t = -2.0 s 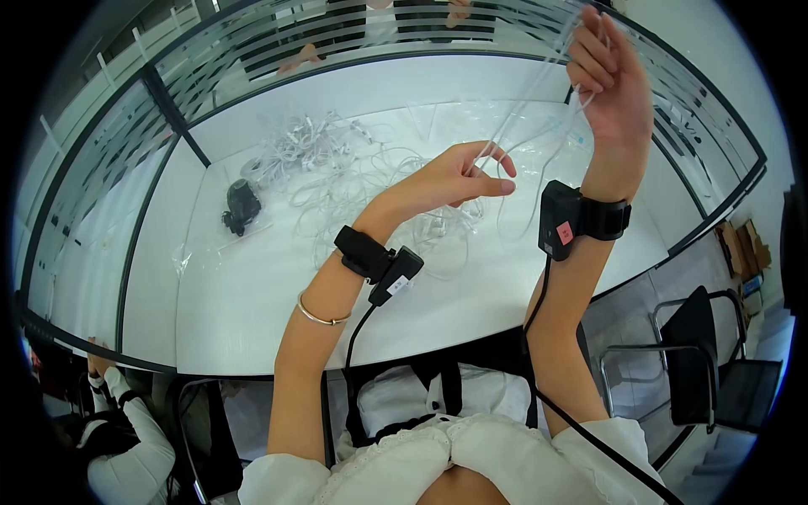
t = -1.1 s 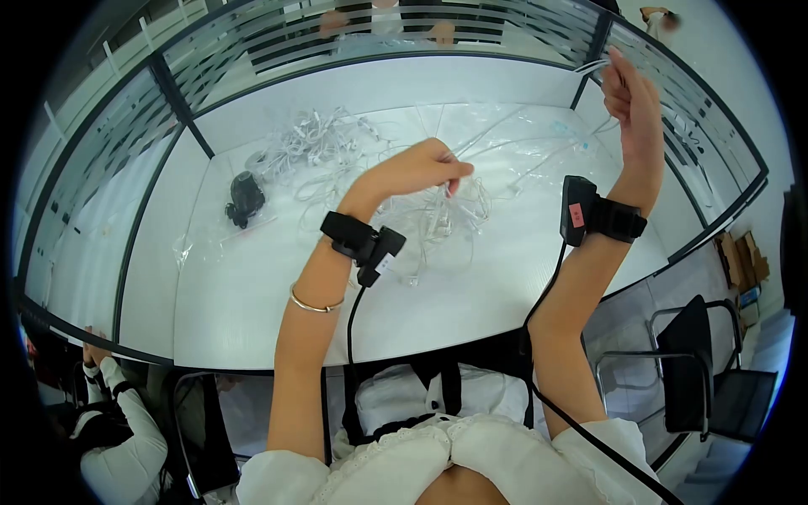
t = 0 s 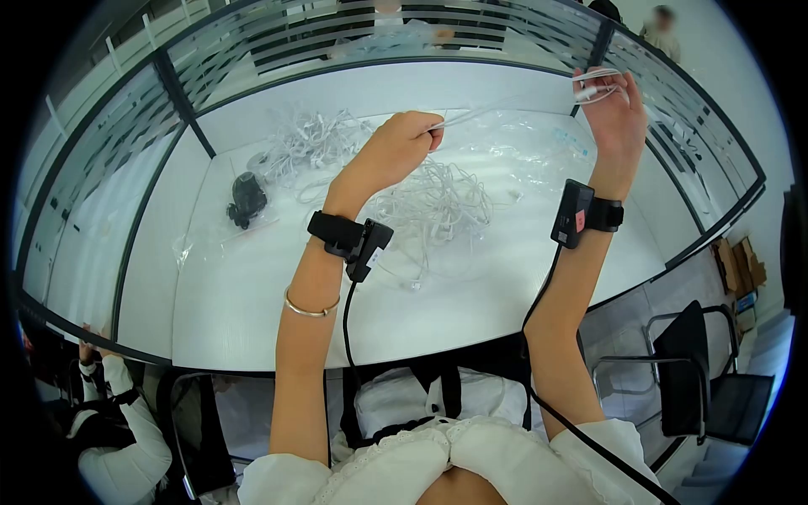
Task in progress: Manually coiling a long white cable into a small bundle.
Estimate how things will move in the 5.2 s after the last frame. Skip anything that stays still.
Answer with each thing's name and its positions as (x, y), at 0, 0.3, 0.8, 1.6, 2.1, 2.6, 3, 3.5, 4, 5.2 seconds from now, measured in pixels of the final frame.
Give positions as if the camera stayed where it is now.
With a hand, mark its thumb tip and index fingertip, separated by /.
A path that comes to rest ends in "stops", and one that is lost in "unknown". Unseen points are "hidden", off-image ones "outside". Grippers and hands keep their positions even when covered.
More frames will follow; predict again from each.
white earphone cable: (530, 98) (518, 108) (565, 108) (565, 108) (440, 37) (458, 96) (450, 96) (436, 85) (470, 21) (402, 71)
left hand: (424, 139)/(423, 144) (422, 149)/(423, 154) (430, 184)/(450, 152) (488, 121)/(449, 148) (347, 30)/(310, 84) (441, 70)/(415, 111) (429, 79)/(393, 116) (385, 40)/(345, 91) (413, 48)/(403, 100) (400, 63)/(413, 106)
right hand: (625, 74)/(622, 86) (618, 72)/(622, 90) (645, 49)/(647, 81) (672, 72)/(669, 98) (542, 49)/(519, 59) (464, 93)/(445, 89) (469, 95)/(473, 136) (473, 100)/(480, 136) (535, 11)/(521, 48) (416, 105)/(421, 105)

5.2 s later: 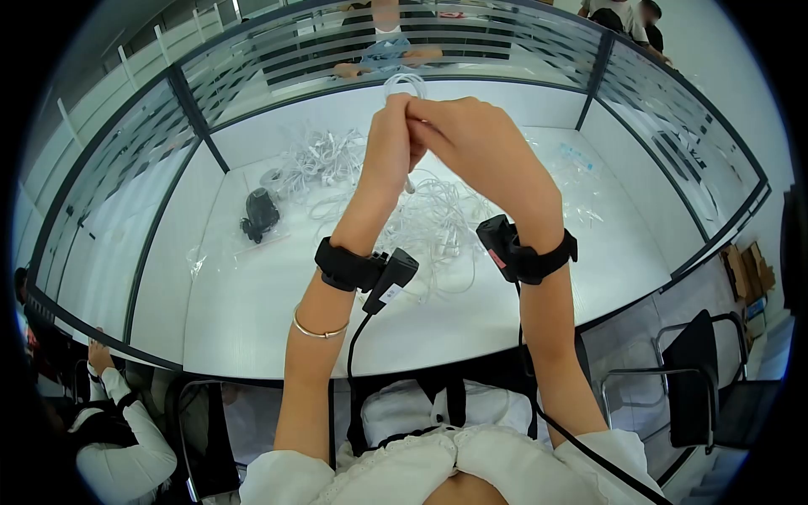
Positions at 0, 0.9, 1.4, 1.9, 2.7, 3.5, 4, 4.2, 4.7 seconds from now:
white earphone cable: (407, 95) (384, 92) (446, 147) (433, 112) (387, 122) (390, 100) (403, 116) (407, 120) (399, 114)
left hand: (405, 87)/(418, 128) (386, 92)/(398, 100) (455, 148)/(467, 142) (442, 119)/(445, 134) (395, 116)/(400, 130) (401, 104)/(413, 114) (411, 120)/(410, 135) (412, 130)/(409, 143) (400, 127)/(402, 142)
right hand: (421, 127)/(425, 127) (426, 95)/(429, 100) (457, 106)/(463, 101) (450, 99)/(457, 85) (420, 134)/(401, 123) (411, 107)/(406, 103) (408, 118)/(410, 112) (409, 127)/(414, 118) (405, 125)/(413, 114)

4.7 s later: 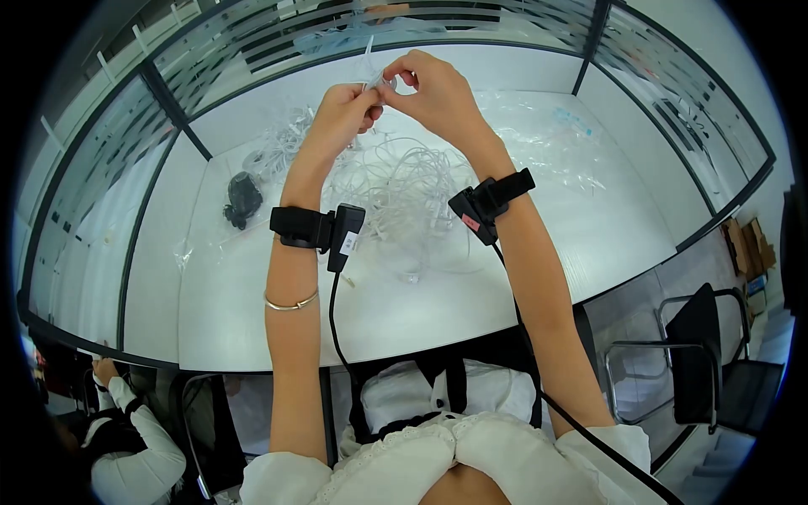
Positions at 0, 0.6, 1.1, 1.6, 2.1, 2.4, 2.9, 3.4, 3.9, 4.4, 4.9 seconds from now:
white earphone cable: (375, 80) (381, 77) (375, 80) (383, 80) (415, 68) (433, 66) (438, 69) (363, 53) (357, 51) (393, 70) (378, 83)
left hand: (377, 93)/(380, 109) (381, 75)/(392, 93) (361, 70)/(378, 85) (360, 78)/(372, 90) (408, 80)/(414, 104) (420, 91)/(422, 116) (408, 103)/(403, 128) (341, 82)/(344, 100) (336, 78)/(339, 89) (372, 74)/(379, 73) (393, 83)/(383, 80)
right hand: (382, 90)/(391, 77) (383, 89)/(397, 79) (382, 85)/(391, 77) (384, 87)/(386, 82) (422, 47)/(427, 64) (452, 36)/(456, 56) (471, 29)/(477, 50) (449, 89)/(456, 69) (430, 19)/(445, 5) (394, 80)/(393, 102) (379, 99)/(388, 120)

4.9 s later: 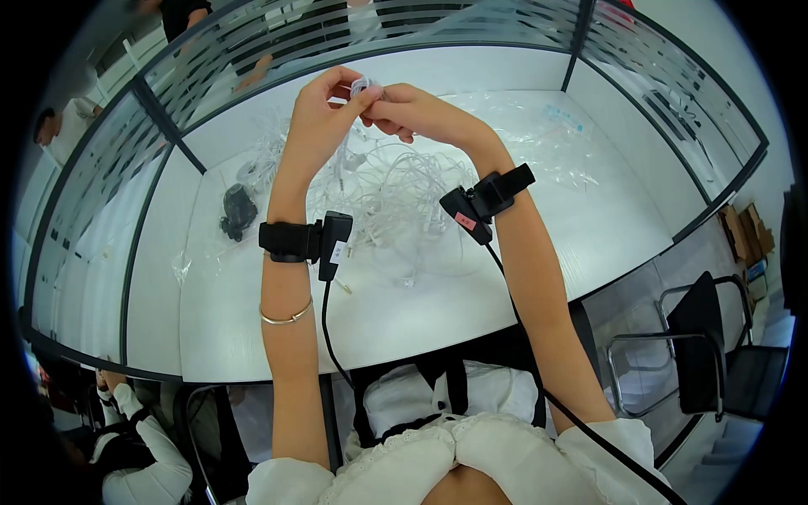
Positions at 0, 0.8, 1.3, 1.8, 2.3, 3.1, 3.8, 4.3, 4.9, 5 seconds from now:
white earphone cable: (362, 92) (344, 99) (331, 113) (347, 114) (281, 152) (262, 148) hidden hidden hidden hidden
long white cable: hidden hidden hidden hidden (425, 188) (416, 173) (423, 140) (424, 135) (400, 108) (402, 113)
left hand: (377, 91)/(368, 89) (349, 73)/(337, 83) (330, 73)/(314, 82) (338, 93)/(350, 111) (282, 152)/(266, 151) (264, 156)/(256, 141) (380, 57)/(383, 41) (324, 70)/(318, 95) (166, 74)/(175, 110) (164, 73)/(170, 109)
right hand: (364, 108)/(374, 128) (347, 106)/(348, 118) (332, 137)/(325, 139) (334, 128)/(329, 129) (384, 97)/(376, 109) (409, 143)/(411, 143) (433, 16)/(410, 33) (495, 10)/(490, 7) (417, 108)/(419, 120) (414, 106)/(420, 129)

